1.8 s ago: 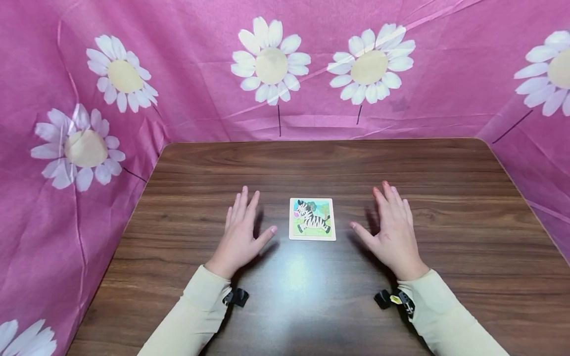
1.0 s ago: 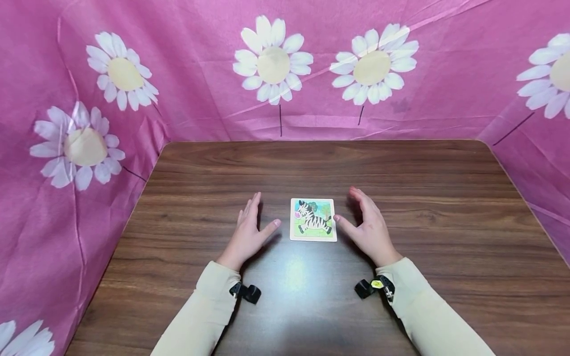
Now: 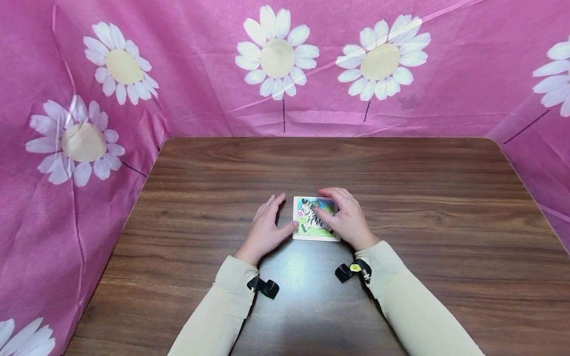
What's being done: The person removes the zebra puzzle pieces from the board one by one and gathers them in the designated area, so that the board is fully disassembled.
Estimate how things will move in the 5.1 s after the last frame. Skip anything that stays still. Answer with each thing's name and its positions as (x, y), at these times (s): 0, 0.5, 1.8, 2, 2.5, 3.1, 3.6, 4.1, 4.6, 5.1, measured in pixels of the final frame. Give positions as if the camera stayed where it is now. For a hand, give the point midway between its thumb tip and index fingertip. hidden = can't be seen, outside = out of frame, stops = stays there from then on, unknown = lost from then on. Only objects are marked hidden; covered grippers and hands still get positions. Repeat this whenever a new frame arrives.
right hand: (322, 201) (313, 201) (313, 203) (313, 202) (314, 201) (318, 205) (312, 201) stops

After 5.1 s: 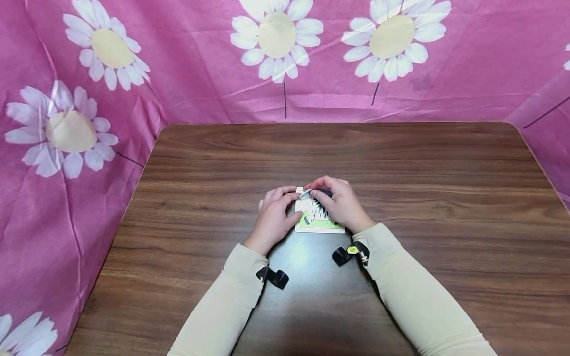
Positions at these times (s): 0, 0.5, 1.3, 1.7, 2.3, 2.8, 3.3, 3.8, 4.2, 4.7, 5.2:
blue corner puzzle piece with zebra ear: (306, 194) (310, 188) (315, 187) (322, 186) (331, 184) (344, 180) (360, 181) (372, 181) stops
right hand: (315, 191) (321, 185) (326, 182) (333, 180) (342, 179) (357, 175) (372, 175) (385, 176) (384, 176) (386, 173) (372, 172)

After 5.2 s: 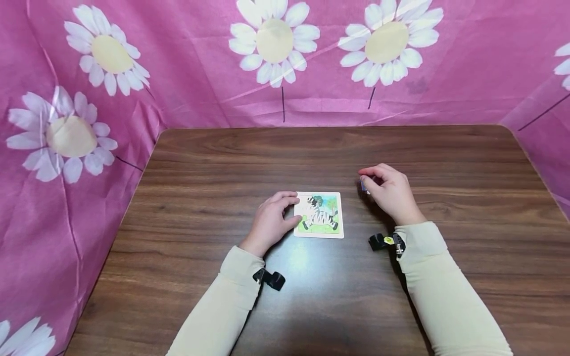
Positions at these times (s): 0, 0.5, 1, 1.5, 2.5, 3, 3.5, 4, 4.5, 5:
right hand: (369, 174) (342, 187) (325, 197) (321, 200) (330, 201) stops

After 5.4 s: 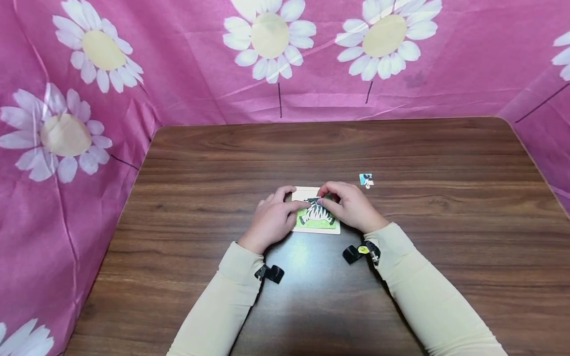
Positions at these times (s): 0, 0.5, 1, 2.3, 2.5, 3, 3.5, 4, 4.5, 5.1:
puzzle piece with zebra mane and tree: (313, 200) (312, 196) (311, 198) (320, 190) (324, 186) (332, 186) (335, 190) (352, 184) (365, 180) (382, 176)
left hand: (308, 209) (307, 211) (308, 211) (307, 211) (308, 210) (313, 219) (313, 223) (311, 228) (311, 223) (312, 220)
right hand: (325, 200) (325, 195) (321, 197) (321, 193) (331, 185) (340, 186) (343, 192) (363, 185) (376, 180) (392, 176)

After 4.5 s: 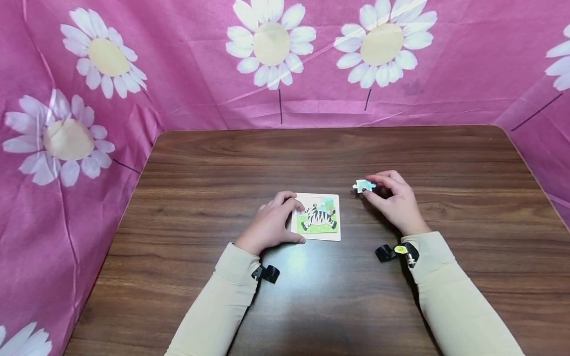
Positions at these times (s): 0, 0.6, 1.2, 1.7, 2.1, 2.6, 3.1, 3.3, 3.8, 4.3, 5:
puzzle piece with zebra mane and tree: (363, 186) (380, 182) (385, 184) stops
right hand: (374, 186) (390, 182) (395, 185) (398, 186) (398, 186) (398, 182) (361, 192) (342, 201) (336, 205) (336, 206) (337, 212)

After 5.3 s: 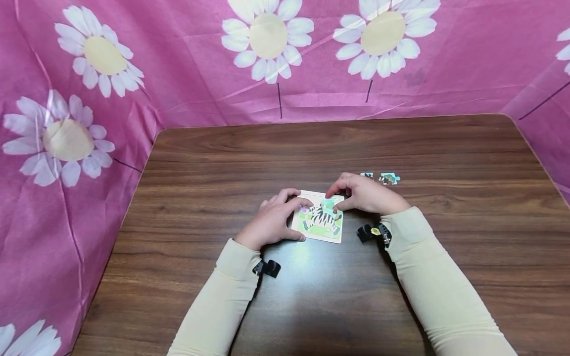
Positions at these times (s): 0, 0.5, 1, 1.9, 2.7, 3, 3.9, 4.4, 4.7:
green and blue corner puzzle piece: (330, 205) (330, 207) (328, 198) (335, 191) (341, 188) (364, 182) (399, 176) (404, 176) (412, 178)
right hand: (337, 205) (336, 208) (340, 200) (342, 190) (349, 187) (376, 181) (411, 174) (416, 173) (424, 176)

